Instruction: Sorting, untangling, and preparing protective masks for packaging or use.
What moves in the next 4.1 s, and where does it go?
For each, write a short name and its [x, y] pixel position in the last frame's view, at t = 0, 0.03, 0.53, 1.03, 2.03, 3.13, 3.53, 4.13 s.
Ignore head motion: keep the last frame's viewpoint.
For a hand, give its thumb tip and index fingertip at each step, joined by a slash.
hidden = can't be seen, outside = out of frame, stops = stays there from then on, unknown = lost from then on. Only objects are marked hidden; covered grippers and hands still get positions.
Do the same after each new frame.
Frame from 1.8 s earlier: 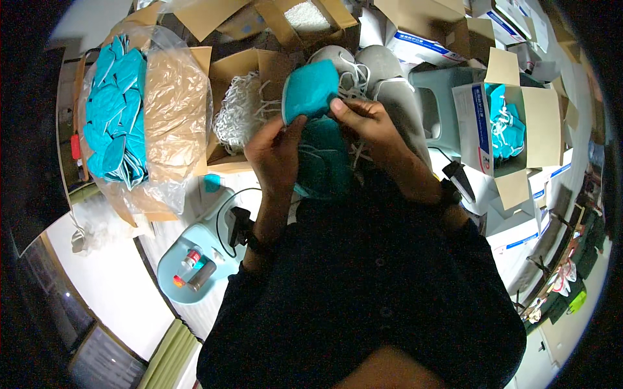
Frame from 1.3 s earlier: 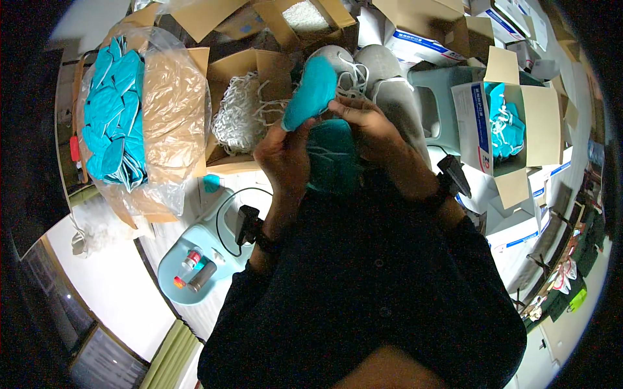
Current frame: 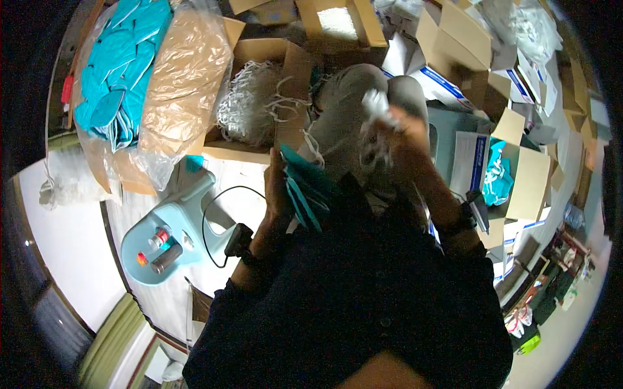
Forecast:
stack of teal masks: [307, 187] [306, 189] [304, 193] [217, 168] [131, 16] hidden hidden hidden
bunch of white ear straps: [377, 122] [378, 106] hidden hidden hidden hidden hidden hidden
bunch of teal masks with white straps: hidden hidden hidden hidden hidden [501, 178] [517, 199] [553, 205]
left hand: [267, 153]/[300, 156] [266, 157]/[300, 159] [301, 215]/[297, 170] [219, 173]/[226, 161] [121, 43]/[133, 36] [344, 94]/[345, 93] [350, 95]/[350, 96] [351, 95]/[354, 91]
right hand: [374, 128]/[369, 121] [379, 102]/[372, 98] [288, 121]/[279, 96] [309, 97]/[308, 100] [322, 114]/[321, 105] [473, 179]/[491, 187] [509, 198]/[518, 204] [547, 206]/[559, 205]

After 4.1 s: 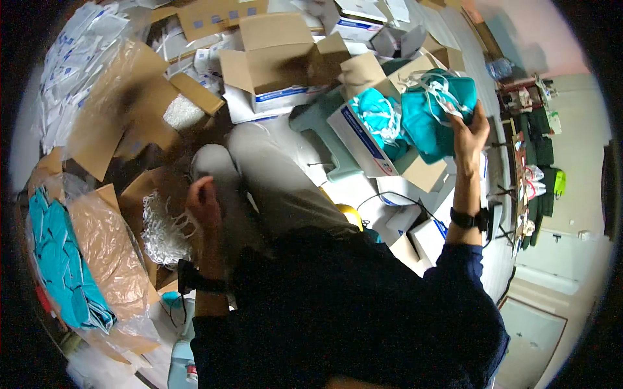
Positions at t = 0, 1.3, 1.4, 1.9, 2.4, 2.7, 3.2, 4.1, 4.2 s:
bunch of teal masks with white straps: [437, 112] [232, 216] stops
teal mask with white straps: hidden [264, 227] [262, 227] [195, 148] [206, 118] [207, 112] [223, 101] [239, 162] [242, 161]
left hand: [208, 183]/[208, 177] [241, 229]/[231, 222] [235, 227]/[227, 220] [168, 183]/[142, 177] [207, 167]/[198, 164] [206, 166]/[203, 164] [238, 170]/[241, 169] [221, 173]/[252, 185] [226, 178]/[254, 193]
right hand: [448, 107]/[458, 93] [294, 200]/[294, 193] [294, 198]/[293, 189] [238, 161]/[241, 149] [245, 118]/[244, 117] [247, 111]/[247, 109] [260, 94]/[260, 101] [249, 160]/[234, 137] [239, 181]/[226, 171]

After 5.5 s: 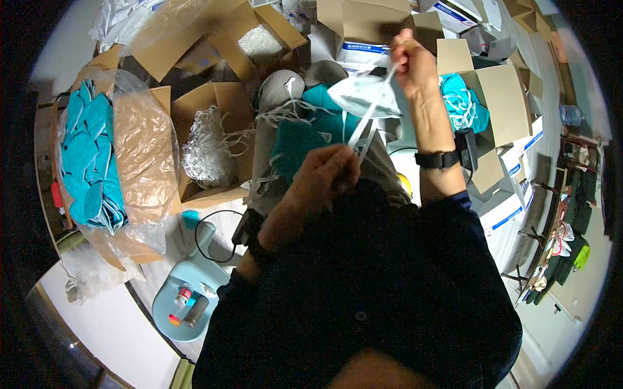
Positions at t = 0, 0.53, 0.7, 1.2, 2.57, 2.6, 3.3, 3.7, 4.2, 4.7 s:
teal mask with white straps: [366, 96] [351, 109] [351, 113] [341, 111] hidden hidden hidden hidden hidden hidden
teal mask with white straps: hidden hidden hidden hidden [318, 145] [319, 144] [346, 107] [349, 95] [381, 85] [337, 101]
left hand: [346, 148]/[348, 171] [336, 132]/[357, 129] [350, 151]/[365, 135] [335, 131]/[357, 131] [295, 137]/[291, 132] [294, 134]/[291, 130] [327, 133]/[316, 139] [341, 130]/[328, 129] [291, 150]/[285, 139] [300, 119]/[316, 128]
right hand: [397, 38]/[396, 41] [371, 85]/[375, 74] [380, 72]/[375, 74] [408, 68]/[377, 72] [350, 136]/[350, 127] [346, 139]/[346, 133] [366, 85]/[367, 100] [375, 77]/[370, 90] [398, 72]/[394, 78] [358, 95]/[351, 74]

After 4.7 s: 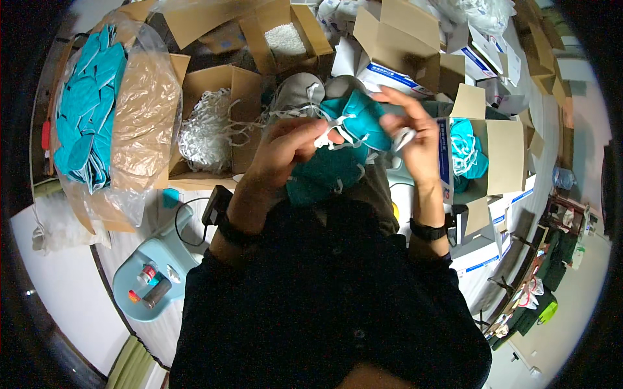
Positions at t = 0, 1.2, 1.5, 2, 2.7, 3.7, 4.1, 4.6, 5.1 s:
teal mask with white straps: [362, 119] [380, 128] [352, 126] [395, 140] [430, 147] [403, 190] hidden hidden hidden
teal mask with white straps: hidden hidden hidden hidden hidden [378, 145] [415, 103] [407, 99] [422, 99]
left hand: [321, 126]/[333, 139] [361, 171]/[358, 190] [350, 168]/[357, 180] [330, 157]/[344, 160] [286, 153]/[300, 162] [361, 130]/[354, 124] [369, 119]/[367, 106] [392, 148]/[394, 136] [371, 163]/[367, 171]
right hand: [383, 118]/[382, 96] [433, 96]/[434, 103] [402, 116]/[397, 115] [424, 142]/[424, 140] [442, 143]/[446, 141] [414, 161]/[421, 139] [434, 132]/[425, 135] [428, 124]/[417, 131] [435, 119]/[429, 126]

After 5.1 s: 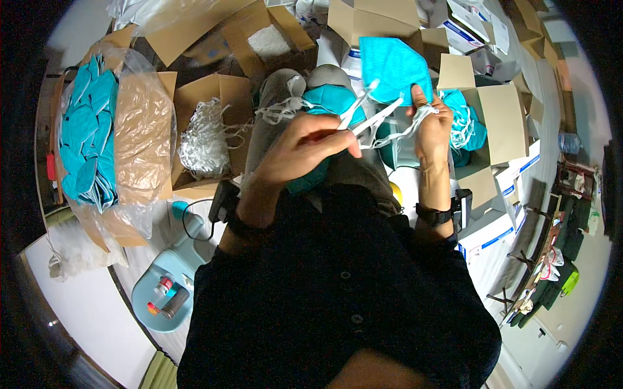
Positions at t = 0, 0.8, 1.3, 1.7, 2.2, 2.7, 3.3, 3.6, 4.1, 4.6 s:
teal mask with white straps: [395, 70] [347, 89] [347, 97] [342, 104] [366, 119] [330, 116] [391, 124] [403, 149] hidden hidden
teal mask with white straps: hidden hidden hidden hidden hidden hidden hidden hidden [334, 133] [359, 116]
left hand: [352, 140]/[350, 149] [339, 120]/[344, 137] [364, 146]/[354, 159] [353, 157]/[346, 176] [331, 180]/[327, 201] [333, 139]/[342, 162] [301, 120]/[313, 123] [296, 141]/[287, 138] [304, 131]/[301, 129] [330, 146]/[327, 146]
right hand: [415, 89]/[410, 97] [351, 125]/[339, 111] [380, 107]/[378, 109] [388, 92]/[390, 89] [414, 75]/[416, 76] [374, 109]/[374, 112] [475, 114]/[449, 108] [422, 124]/[414, 133] [356, 138]/[360, 142] [387, 107]/[381, 114]

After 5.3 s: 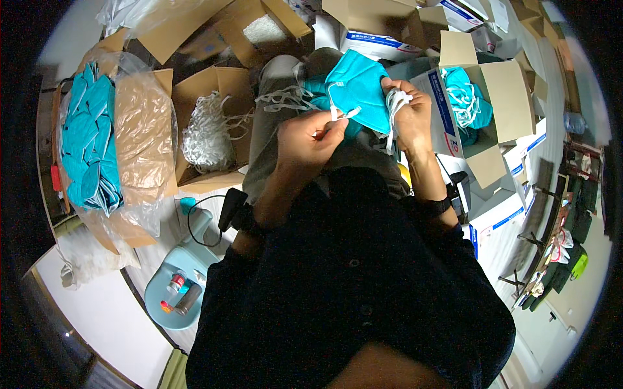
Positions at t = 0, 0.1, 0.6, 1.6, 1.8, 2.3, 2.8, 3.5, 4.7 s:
teal mask with white straps: [358, 89] [356, 90] [384, 91] [360, 79] [354, 89] [364, 95] [362, 94] [392, 109] hidden
left hand: [344, 125]/[343, 120] [338, 121]/[337, 118] [250, 142]/[268, 134] [338, 115]/[339, 134] [364, 115]/[364, 129] [340, 150]/[343, 166] [335, 136]/[355, 140] [334, 115]/[325, 106] [299, 106]/[291, 111]
right hand: [385, 89]/[379, 87] [384, 89]/[378, 88] [399, 91]/[394, 90] [358, 107]/[350, 99] [389, 89]/[378, 86] [414, 72]/[408, 68] [408, 88]/[406, 79] [424, 108]/[419, 104] [354, 97]/[358, 110]

